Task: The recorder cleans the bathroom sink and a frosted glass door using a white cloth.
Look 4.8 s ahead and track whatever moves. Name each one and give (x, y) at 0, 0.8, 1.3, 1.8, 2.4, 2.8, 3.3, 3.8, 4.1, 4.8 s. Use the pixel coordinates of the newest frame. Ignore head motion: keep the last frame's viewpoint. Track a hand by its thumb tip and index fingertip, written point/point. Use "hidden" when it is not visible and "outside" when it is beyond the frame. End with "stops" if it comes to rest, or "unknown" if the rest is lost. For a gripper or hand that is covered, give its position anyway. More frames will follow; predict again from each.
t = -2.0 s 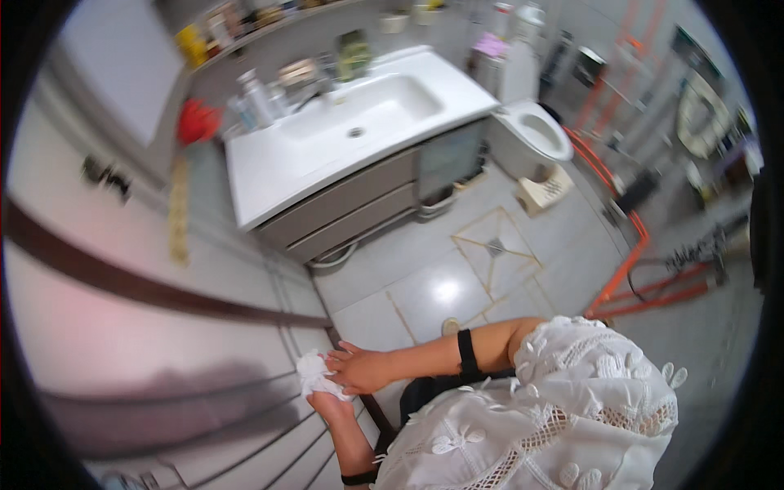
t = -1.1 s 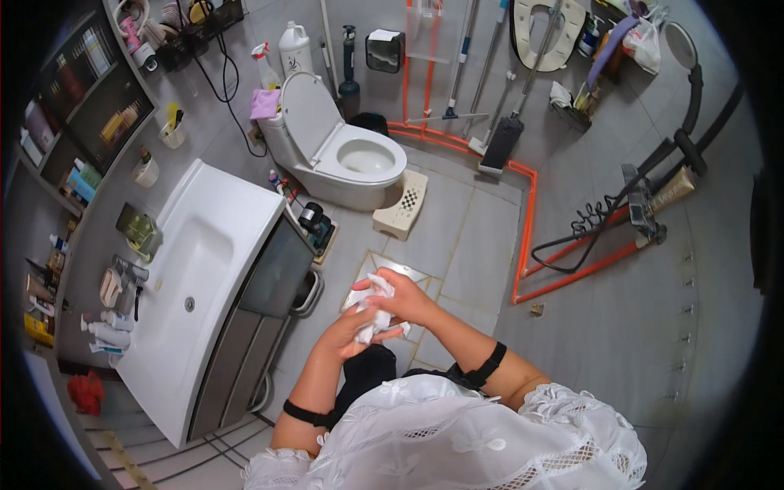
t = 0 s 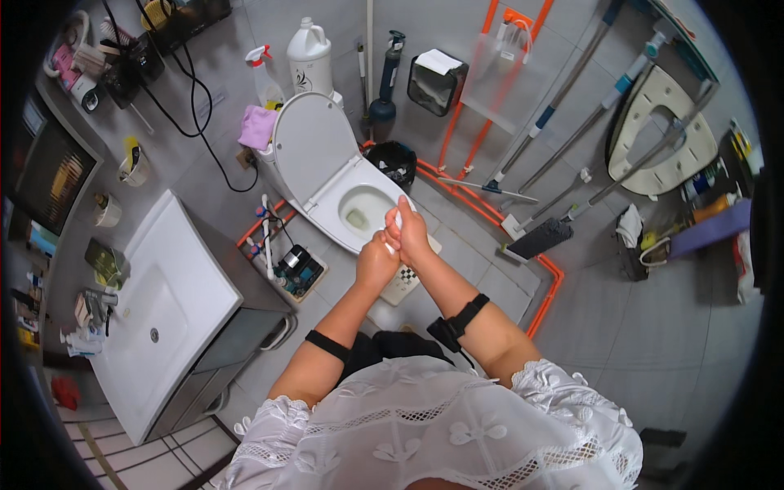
white cloth: (394, 228) (360, 143) (379, 128) (383, 138) (344, 215) (278, 333) (193, 378) (144, 368) (139, 349) (141, 332)
left hand: (399, 244)/(390, 239) (376, 155)/(376, 158) (388, 152)/(384, 148) (388, 153)/(384, 162) (324, 223)/(323, 221) (254, 336)/(259, 325) (177, 389)/(180, 372) (133, 373)/(138, 362) (126, 348)/(131, 338) (125, 324)/(132, 317)
right hand: (406, 193)/(391, 219) (354, 148)/(350, 147) (372, 111)/(378, 126) (379, 122)/(389, 131) (361, 194)/(353, 190) (269, 324)/(266, 320) (166, 359)/(173, 357) (90, 321)/(93, 320) (93, 301)/(98, 301) (126, 318)/(135, 311)

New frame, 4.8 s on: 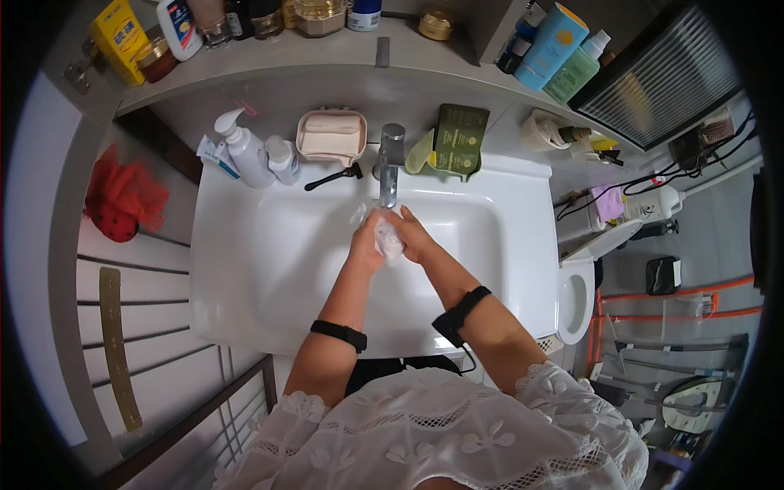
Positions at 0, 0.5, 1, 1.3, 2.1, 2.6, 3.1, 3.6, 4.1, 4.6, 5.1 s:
white cloth: (388, 240) (386, 228) (338, 234) (357, 232) hidden hidden hidden hidden (382, 225) (378, 236) (381, 258)
left hand: (370, 209)/(386, 209) (370, 211)/(389, 211) (360, 215)/(374, 210) (350, 213)/(372, 205) (346, 207)/(357, 209) (339, 207)/(360, 205) (355, 207)/(373, 212) (358, 208)/(384, 208) (369, 211)/(389, 212) (367, 208)/(384, 218) (389, 257)/(395, 247)
right hand: (387, 209)/(391, 204) (380, 215)/(386, 213) (358, 222)/(366, 214) (353, 227)/(359, 214) (344, 214)/(347, 219) (339, 211)/(345, 216) (354, 207)/(359, 220) (368, 214)/(368, 224) (372, 212)/(377, 215) (402, 170)/(398, 149) (394, 229)/(385, 223)

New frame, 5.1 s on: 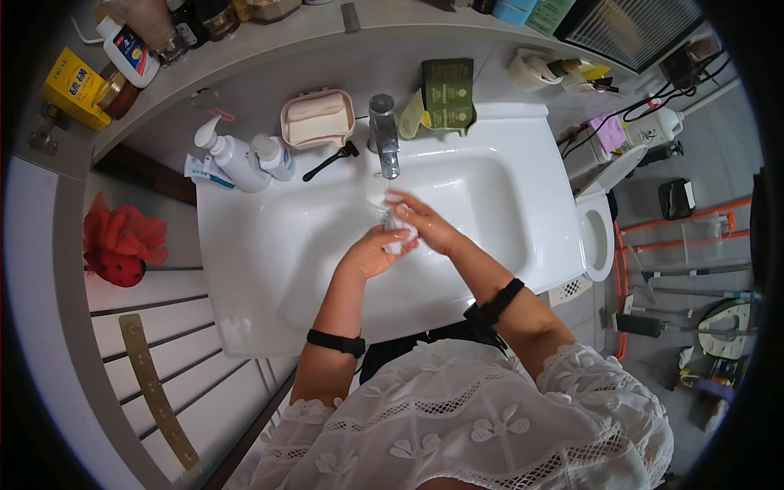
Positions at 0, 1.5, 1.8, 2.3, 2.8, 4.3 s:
white cloth: (396, 233) (436, 240) (445, 246) (460, 251) (508, 265) (528, 300)
left hand: (403, 229)/(407, 218) (453, 245)/(438, 255) (456, 260)/(450, 264) (460, 258)/(451, 259) (513, 282)/(503, 290) (526, 280)/(520, 278)
right hand: (401, 200)/(391, 195) (437, 210)/(404, 196) (437, 211)/(430, 219) (482, 227)/(474, 226) (545, 243)/(519, 234) (541, 309)/(537, 288)

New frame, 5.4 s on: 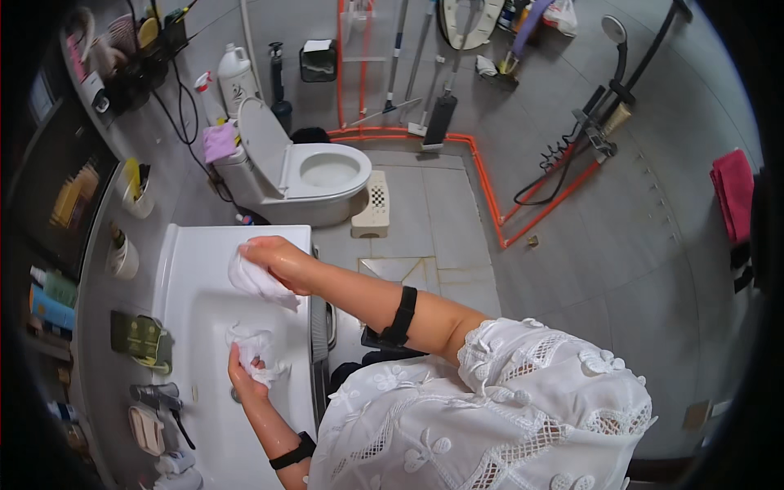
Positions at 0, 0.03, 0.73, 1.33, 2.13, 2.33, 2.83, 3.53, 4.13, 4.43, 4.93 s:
white cloth: (260, 279) (272, 277) (281, 287) (255, 292) (286, 266) (266, 241) (282, 273) (287, 271) (259, 245) (243, 251) (255, 251)
white cloth: (255, 352) (256, 345) (280, 336) (299, 328) stops
left hand: (238, 339)/(245, 330) (239, 333)/(248, 325) (254, 301)/(251, 295) (213, 313)/(216, 308) (274, 295)/(252, 290) (263, 301)/(242, 297) (250, 286)/(247, 284) (261, 293)/(253, 297) (261, 258)/(262, 247) (243, 249)/(242, 242) (222, 263)/(221, 254)
right hand: (249, 253)/(254, 266) (252, 254)/(261, 268) (295, 258)/(300, 250) (287, 250)/(290, 239) (294, 215)/(283, 210) (261, 209)/(246, 205) (294, 241)/(282, 240) (299, 229)/(298, 231) (281, 230)/(287, 215) (267, 236)/(248, 205) (269, 220)/(269, 206)

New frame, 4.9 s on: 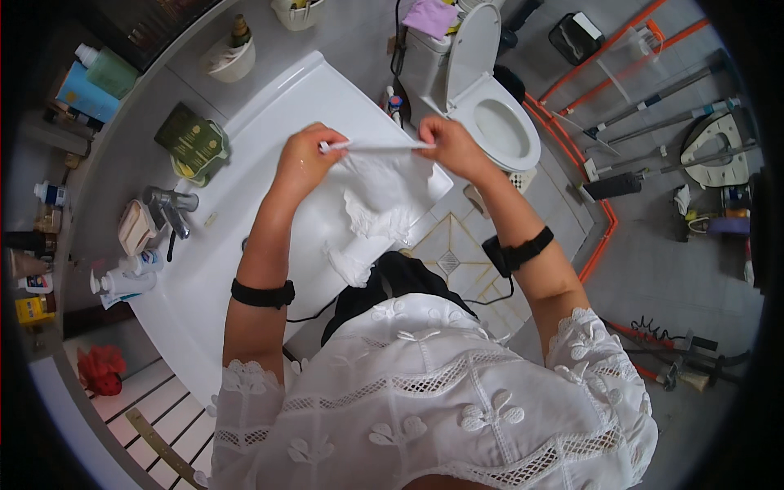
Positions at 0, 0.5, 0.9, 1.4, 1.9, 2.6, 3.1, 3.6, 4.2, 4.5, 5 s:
white cloth: (382, 169) (386, 195) (378, 202) (384, 199) (383, 197) (379, 174) (374, 175) (380, 167) (379, 155) stops
left hand: (336, 150)/(343, 141) (336, 223)/(346, 219) (343, 198)/(340, 179) (369, 178)/(360, 169) (376, 182)/(376, 175) (353, 223)/(360, 217) (361, 190)/(358, 168) (351, 155)/(345, 152) (351, 151)/(340, 146) (369, 170)/(368, 150) (348, 259)/(337, 243)
right hand: (422, 149)/(436, 139) (412, 236)/(406, 228) (421, 194)/(422, 182) (420, 178)/(423, 164) (425, 180)/(426, 170) (433, 215)/(427, 207) (402, 163)/(400, 140) (412, 138)/(417, 135) (411, 146)/(412, 131) (406, 200)/(407, 167) (381, 232)/(369, 208)

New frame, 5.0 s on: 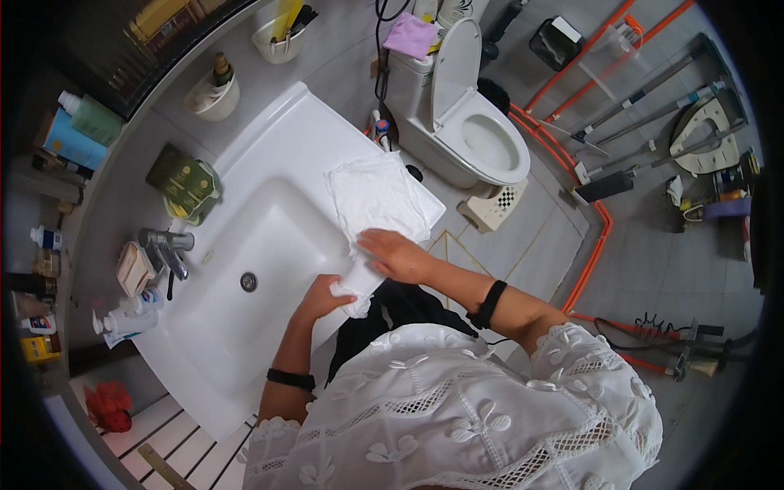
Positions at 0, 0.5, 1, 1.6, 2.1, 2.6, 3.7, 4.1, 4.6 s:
white cloth: (356, 287) (349, 249) (355, 228) (358, 201) (378, 207) (379, 205) (375, 202) stops
left hand: (346, 290)/(333, 274) (340, 238)/(340, 237) (330, 221)/(328, 221) (292, 193)/(296, 198) (341, 233)/(339, 229) (340, 215)/(348, 205) (372, 220)/(347, 183) (382, 241)/(359, 199) (388, 252)/(359, 201)
right hand: (376, 263)/(362, 240) (361, 231)/(355, 225) (385, 216)/(381, 205) (420, 162)/(418, 160) (432, 211)/(422, 199) (415, 179)/(410, 166) (413, 241)/(411, 235) (382, 214)/(378, 183) (358, 207)/(350, 179)

